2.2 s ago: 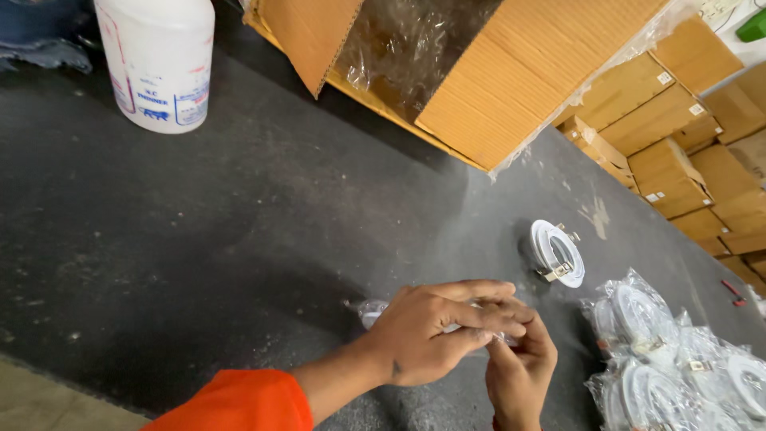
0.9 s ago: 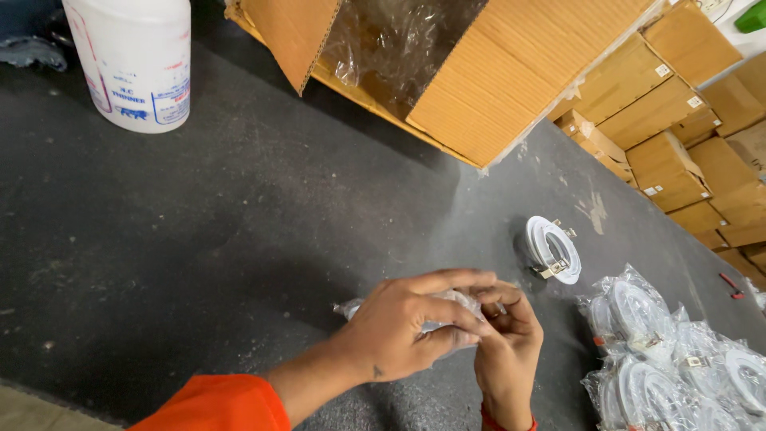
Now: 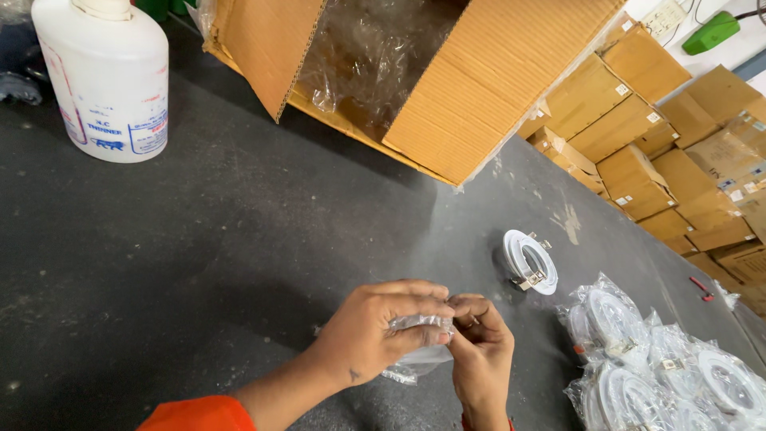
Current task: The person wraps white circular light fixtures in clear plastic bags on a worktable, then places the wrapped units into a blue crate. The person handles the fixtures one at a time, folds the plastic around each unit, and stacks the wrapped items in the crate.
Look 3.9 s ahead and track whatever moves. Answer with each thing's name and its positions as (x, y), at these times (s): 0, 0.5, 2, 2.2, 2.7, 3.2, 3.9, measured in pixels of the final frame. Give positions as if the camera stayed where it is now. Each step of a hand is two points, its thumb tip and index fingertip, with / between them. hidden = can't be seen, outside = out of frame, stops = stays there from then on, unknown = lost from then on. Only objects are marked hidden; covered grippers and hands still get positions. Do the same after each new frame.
white ring light fixture in clear bag: (410, 345) (410, 341) (454, 413) outside outside outside (729, 383)
left hand: (444, 337)/(452, 312) (422, 323)/(427, 317) (459, 296)/(457, 289) (448, 330)/(445, 320) (485, 373)/(475, 361) (491, 396)/(477, 387) (496, 400)/(483, 392)
right hand: (444, 326)/(454, 315) (443, 335)/(445, 327) outside outside outside outside (697, 392)/(726, 382)

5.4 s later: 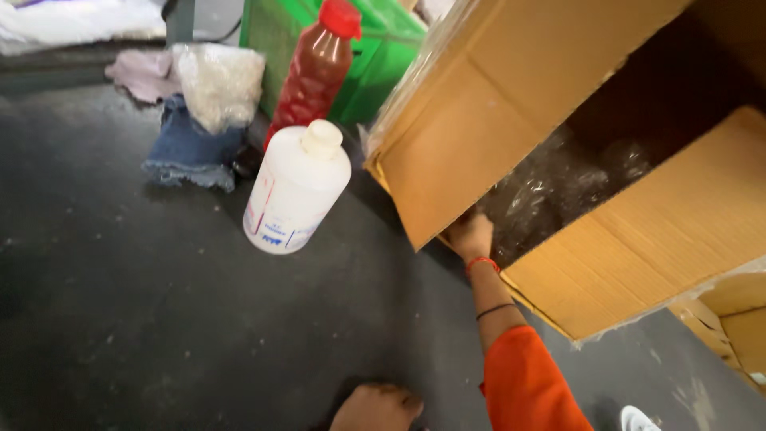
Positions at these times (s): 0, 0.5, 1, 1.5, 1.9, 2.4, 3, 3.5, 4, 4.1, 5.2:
white ring light fixture with metal clips: (640, 421) (640, 421) (640, 421) (640, 421) (640, 421) (640, 421) (640, 421) (640, 421) outside outside outside
clear plastic bag: hidden outside outside outside outside outside outside outside (417, 407) (416, 405) outside
left hand: outside/(406, 408) (446, 427)/(447, 421) outside outside outside outside outside/(454, 423) outside outside outside outside
right hand: (448, 216)/(470, 199) outside outside outside outside (404, 400)/(449, 377) outside outside outside outside outside

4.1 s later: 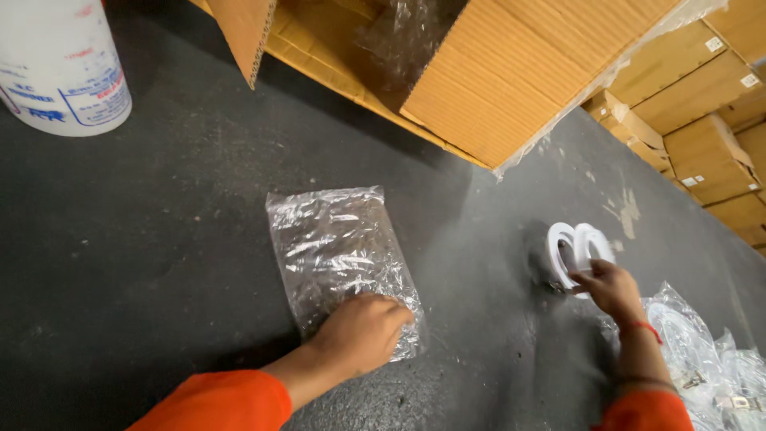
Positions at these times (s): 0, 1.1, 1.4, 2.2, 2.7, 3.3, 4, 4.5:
white ring light fixture with metal clips: (595, 254) (404, 371) (415, 334) (396, 331) (396, 308) (388, 333) (437, 410) (418, 428)
clear plastic bag: (342, 271) (411, 332) (415, 331) (400, 334) (398, 327) (377, 352) (458, 403) outside
left hand: (398, 322)/(410, 316) (420, 404)/(432, 386) (384, 397)/(392, 381) (345, 389)/(352, 361) (350, 389)/(345, 383) (269, 383)/(314, 342) outside/(498, 344) outside/(486, 427)
right hand: (572, 272)/(586, 272) outside/(402, 407) (403, 392)/(409, 361) (385, 403)/(404, 369) (375, 351)/(393, 324) outside/(457, 419) (543, 389)/(543, 371) outside

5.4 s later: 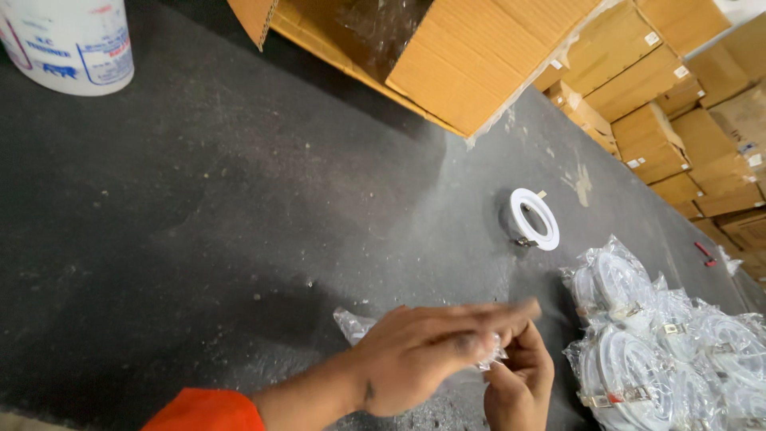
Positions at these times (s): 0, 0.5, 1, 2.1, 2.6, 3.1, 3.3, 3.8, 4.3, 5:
white ring light fixture with metal clips: (425, 345) (431, 334) (432, 344) outside (722, 319) (696, 317) stops
clear plastic bag: (431, 345) (443, 332) (445, 337) outside (722, 319) (696, 317) stops
left hand: (489, 354)/(520, 331) (462, 342)/(483, 306) (457, 348)/(469, 318) (442, 387)/(454, 366) (434, 395)/(439, 372) (459, 389)/(465, 374) (462, 389)/(470, 377) (312, 268)/(312, 252) (347, 271)/(341, 262) (387, 209)/(383, 136)
right hand: (487, 360)/(495, 345) (472, 352)/(478, 328) (464, 371)/(483, 360) outside (745, 364)/(716, 356) (751, 306)/outside (703, 269)/(723, 255) (429, 152)/(430, 145) outside (464, 44)/(487, 42)

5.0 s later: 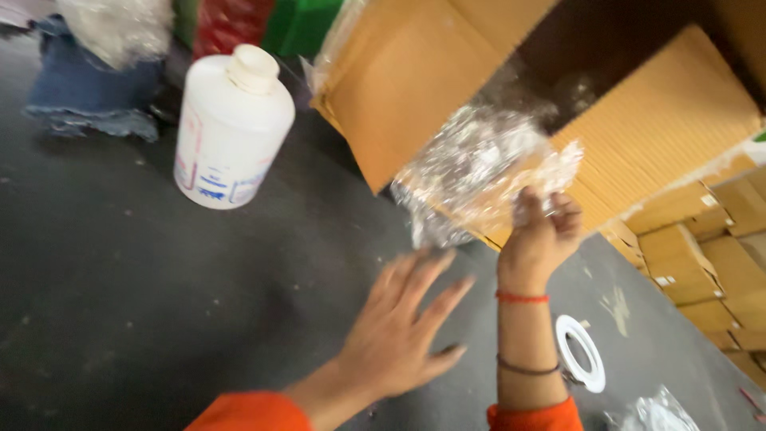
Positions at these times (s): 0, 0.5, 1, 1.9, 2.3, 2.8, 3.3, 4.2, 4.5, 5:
white ring light fixture with metal clips: (579, 353) (579, 353) (579, 353) (579, 353) (579, 353) (579, 353) (579, 353) (579, 353) (574, 349) (580, 430)
clear plastic bag: (497, 168) (532, 282) (506, 399) (440, 380) (399, 388) (426, 428) (412, 381) (399, 342) (402, 344) (394, 324)
crumpled clear plastic bag: (443, 192) (469, 308) (470, 120) hidden hidden hidden hidden hidden hidden hidden
left hand: (449, 343)/(460, 280) (515, 279)/(491, 267) (455, 156)/(451, 125) outside/(428, 420) outside outside outside outside/(455, 416) (426, 425)/(433, 410) (433, 379)/(440, 369)
right hand: (531, 195)/(552, 198) (541, 343)/(553, 313) (529, 410)/(529, 384) outside outside outside (345, 349)/(413, 304) outside (565, 362)/(574, 361) outside

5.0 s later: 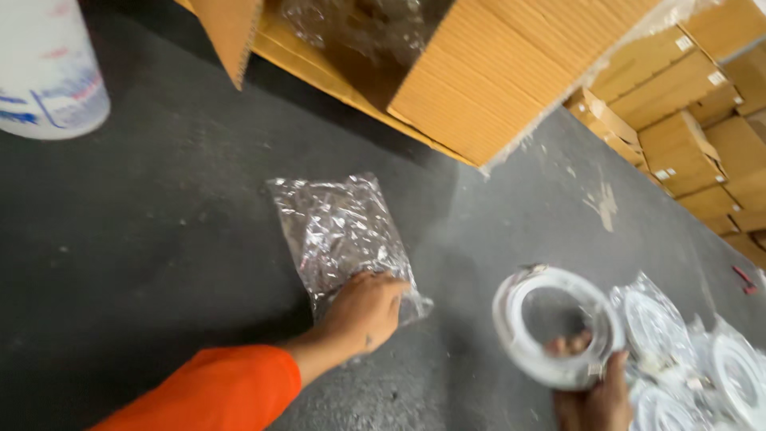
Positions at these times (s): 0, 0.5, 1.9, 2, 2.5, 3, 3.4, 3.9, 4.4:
white ring light fixture with metal clips: (558, 327) (430, 410) (377, 283) (379, 296) (379, 296) (376, 303) (448, 375) (420, 406) (409, 430)
clear plastic bag: (347, 251) (371, 298) (382, 293) (382, 308) (378, 310) (367, 320) (473, 381) (453, 403) outside
left hand: (394, 299)/(404, 289) (435, 354)/(434, 355) (331, 366)/(330, 361) (327, 372)/(334, 363) (325, 394)/(335, 380) (295, 372)/(325, 332) (493, 407)/(510, 355) outside/(473, 394) outside/(483, 424)
right hand: (610, 349)/(578, 330) outside/(458, 420) (398, 340)/(406, 313) (394, 380)/(408, 347) (369, 363)/(405, 324) (432, 423)/(451, 389) (501, 381)/(498, 374) outside/(529, 419) outside

